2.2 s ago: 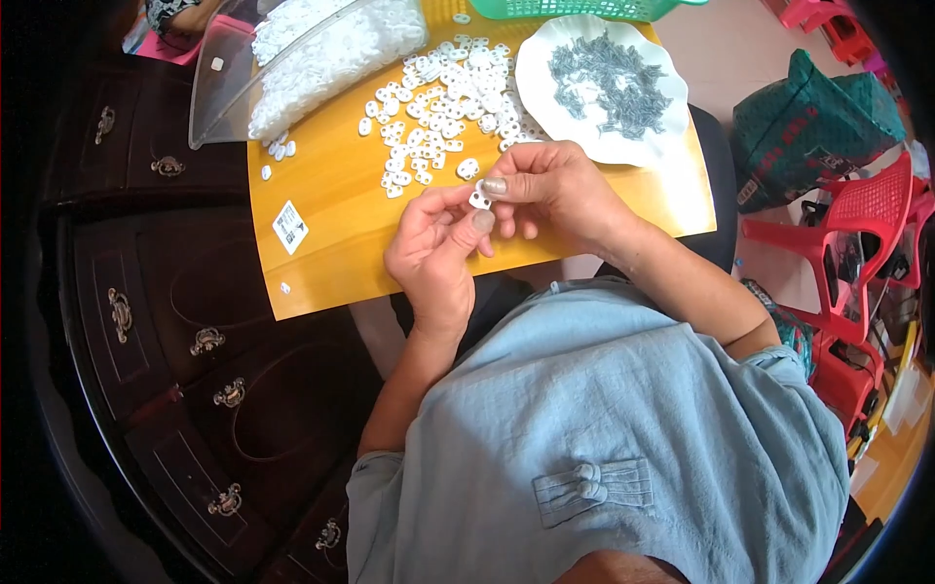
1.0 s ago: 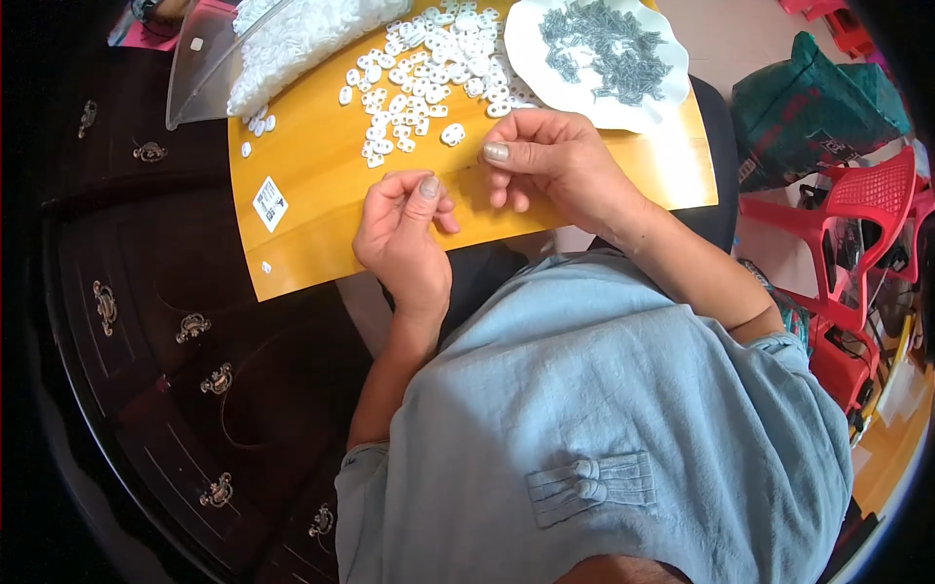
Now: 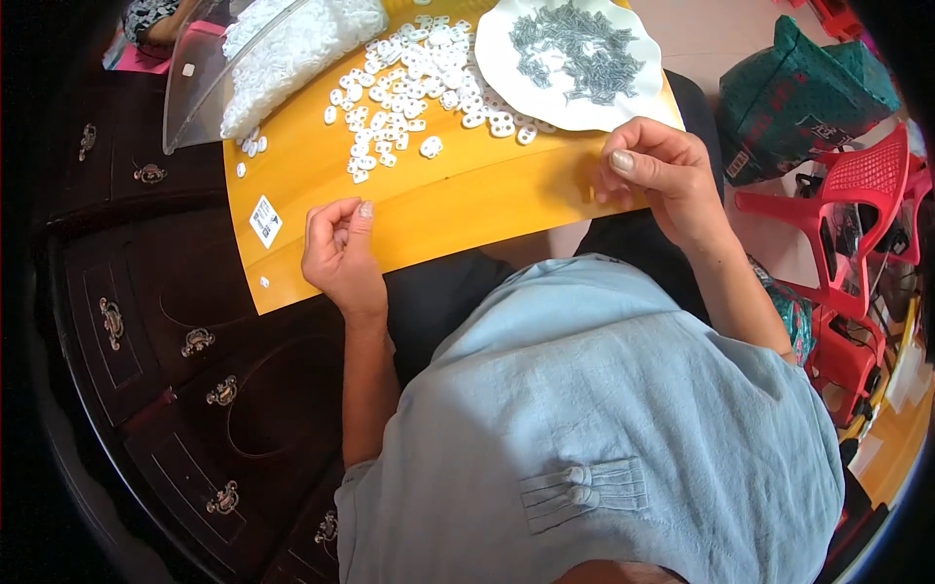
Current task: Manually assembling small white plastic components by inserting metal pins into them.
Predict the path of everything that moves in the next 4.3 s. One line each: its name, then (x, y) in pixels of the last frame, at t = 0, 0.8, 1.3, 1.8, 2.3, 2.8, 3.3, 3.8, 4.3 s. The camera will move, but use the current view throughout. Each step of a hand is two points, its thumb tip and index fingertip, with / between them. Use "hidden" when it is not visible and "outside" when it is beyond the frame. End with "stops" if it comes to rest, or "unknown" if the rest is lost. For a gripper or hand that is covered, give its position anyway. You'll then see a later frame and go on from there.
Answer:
white oval plastic piece: hidden (652, 235) (652, 235) (652, 235) (652, 235) (648, 240) (686, 201) (754, 122) (708, 131)
left hand: (365, 208)/(359, 207) (338, 217)/(332, 219) (317, 213)/(307, 223) (307, 229)/(302, 239) (315, 222)/(309, 235) (314, 221)/(309, 232) (318, 215)/(312, 227) (352, 215)/(348, 221) (378, 198)/(371, 207)
right hand: (620, 152)/(616, 162) (603, 213)/(603, 212) (586, 215)/(586, 212) (566, 206)/(567, 202) (602, 220)/(601, 216) (644, 242)/(648, 250) (643, 238)/(647, 248) (757, 134)/(754, 130) (482, 166)/(475, 156)

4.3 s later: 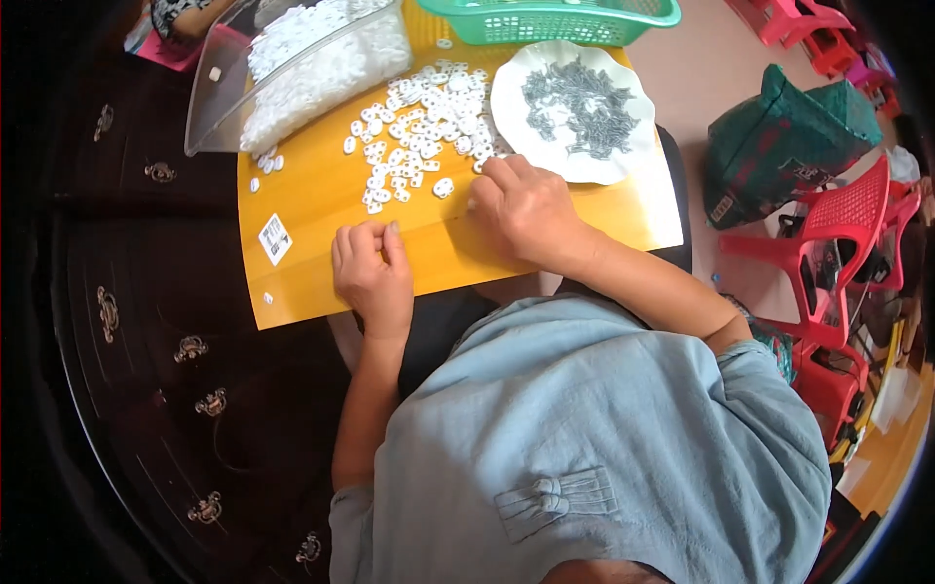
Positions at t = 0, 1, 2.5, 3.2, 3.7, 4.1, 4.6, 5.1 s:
white oval plastic piece: (693, 182) (468, 251) (469, 227) (475, 227) (456, 202) (448, 190) stops
left hand: (390, 228)/(384, 236) (471, 261)/(470, 244) (466, 231)/(464, 231) (473, 235)/(466, 237) (448, 207)/(450, 203) (439, 194)/(444, 192) (431, 194)/(437, 192) (436, 199)/(439, 198)
right hand: (489, 208)/(485, 198) (481, 245)/(466, 219) (584, 184)/(577, 155) (578, 193)/(577, 173) (507, 194)/(507, 188) (471, 187)/(467, 186) (464, 193)/(459, 190) (466, 193)/(459, 192)

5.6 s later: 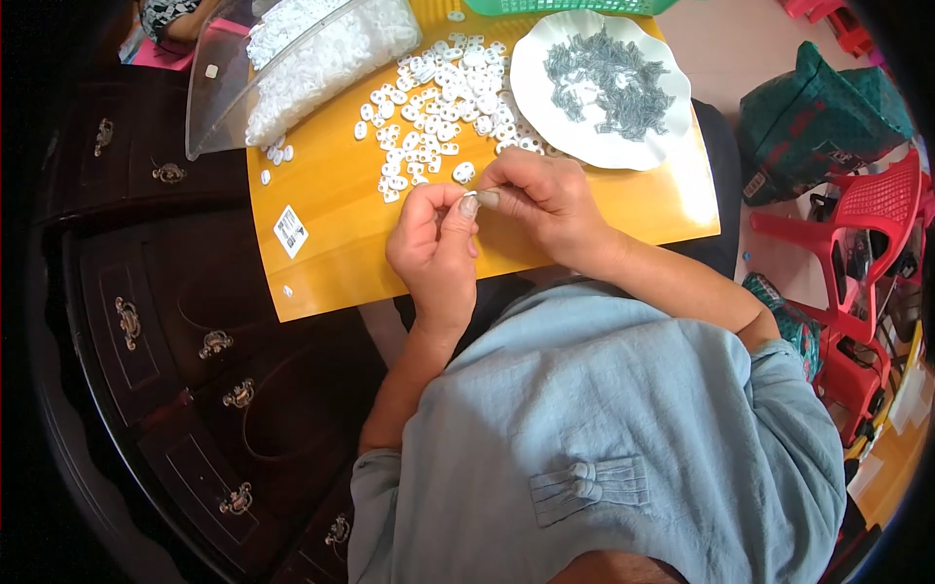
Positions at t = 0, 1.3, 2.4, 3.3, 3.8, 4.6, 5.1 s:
white oval plastic piece: (469, 197) (465, 205) (464, 207) (464, 207) (466, 202) (462, 204) (437, 209)
left hand: (463, 199)/(462, 196) (464, 205)/(462, 206) (460, 209)/(456, 206) (460, 206)/(455, 202) (464, 205)/(459, 203) (455, 205)/(451, 201) (431, 211)/(429, 206)
right hand: (486, 196)/(489, 191) (484, 207)/(484, 195) (495, 208)/(485, 196) (484, 209)/(487, 197) (484, 203)/(481, 194) (490, 198)/(480, 186) (518, 210)/(503, 198)

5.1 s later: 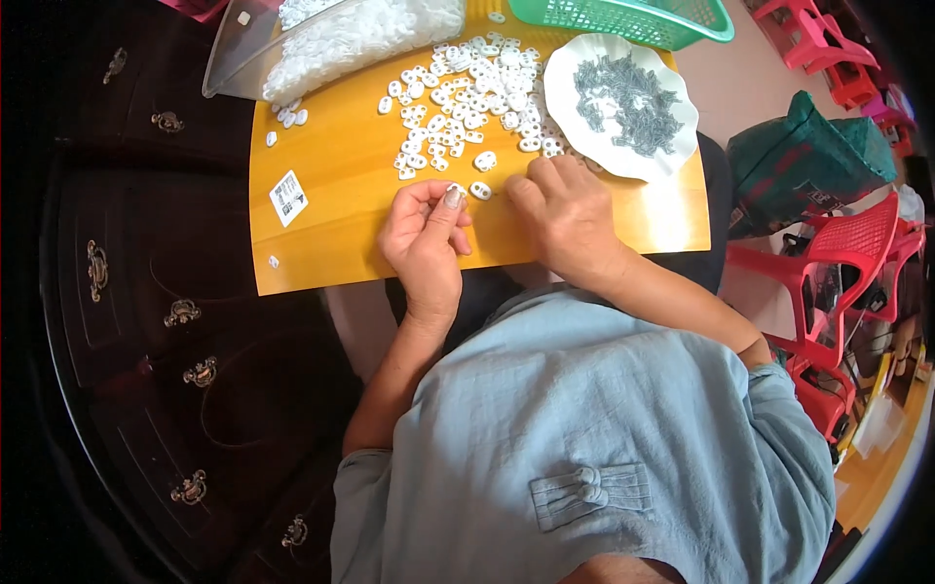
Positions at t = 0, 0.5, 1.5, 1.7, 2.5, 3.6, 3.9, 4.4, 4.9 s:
white oval plastic piece: (456, 191) (460, 191) (459, 195) (457, 196) (459, 198) (486, 192) (488, 188) (495, 189) (496, 188)
left hand: (450, 192)/(448, 187) (453, 191)/(453, 190) (455, 196)/(452, 191) (454, 198)/(453, 192) (456, 198)/(453, 193) (476, 194)/(476, 190) (480, 189)/(479, 183) (490, 189)/(488, 186) (493, 188)/(490, 188)
right hand: (533, 204)/(522, 190) (552, 232)/(543, 212) (571, 248)/(561, 223) (570, 253)/(558, 224) (583, 269)/(572, 248) (511, 190)/(502, 186) (510, 185)/(496, 177) (518, 182)/(503, 172) (519, 185)/(506, 173)

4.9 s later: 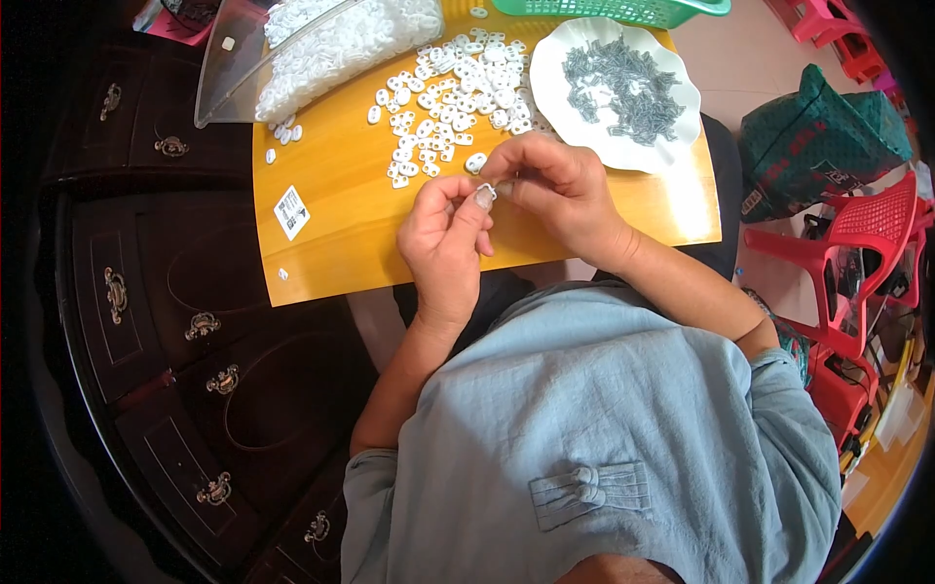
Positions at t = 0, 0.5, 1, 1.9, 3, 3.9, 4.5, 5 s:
white oval plastic piece: (486, 191) (477, 194) (477, 192) (466, 199) (485, 203) (495, 210) (506, 184) (508, 160)
small metal pin: hidden hidden hidden hidden hidden hidden (601, 75) (523, 142)
left hand: (483, 191)/(480, 191) (471, 192)/(471, 191) (470, 191)/(470, 190) (451, 202)/(455, 196) (474, 200)/(479, 196) (486, 210)/(491, 208) (495, 182)/(500, 181) (501, 159)/(505, 157)
right hand: (509, 186)/(494, 175) (498, 190)/(484, 168) (498, 192)/(485, 173) (543, 236)/(541, 221) (615, 108)/(602, 93) (601, 95)/(595, 84) (610, 77)/(611, 92) (545, 143)/(544, 137)

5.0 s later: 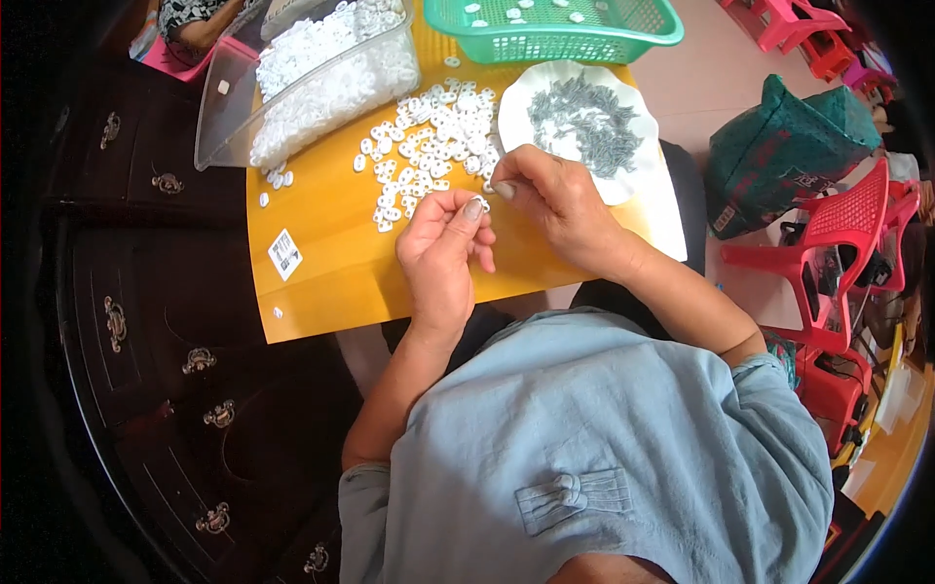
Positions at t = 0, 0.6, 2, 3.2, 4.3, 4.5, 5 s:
white oval plastic piece: (479, 204) (468, 216) (467, 217) (469, 219) (455, 231) stops
small metal pin: (492, 187) (474, 210) (476, 211) (478, 210) (459, 218) (457, 222) (463, 232)
left hand: (473, 204)/(476, 201) (459, 215)/(463, 213) (459, 217)/(461, 215) (462, 219)/(463, 216) (445, 230)/(448, 229) (446, 229)/(449, 231) (453, 237)/(450, 235)
right hand: (512, 187)/(511, 181) (485, 209)/(489, 203) (486, 210)/(490, 204) (486, 210)/(493, 208) (476, 221)/(471, 209) (474, 232)/(470, 218) (476, 235)/(474, 226)

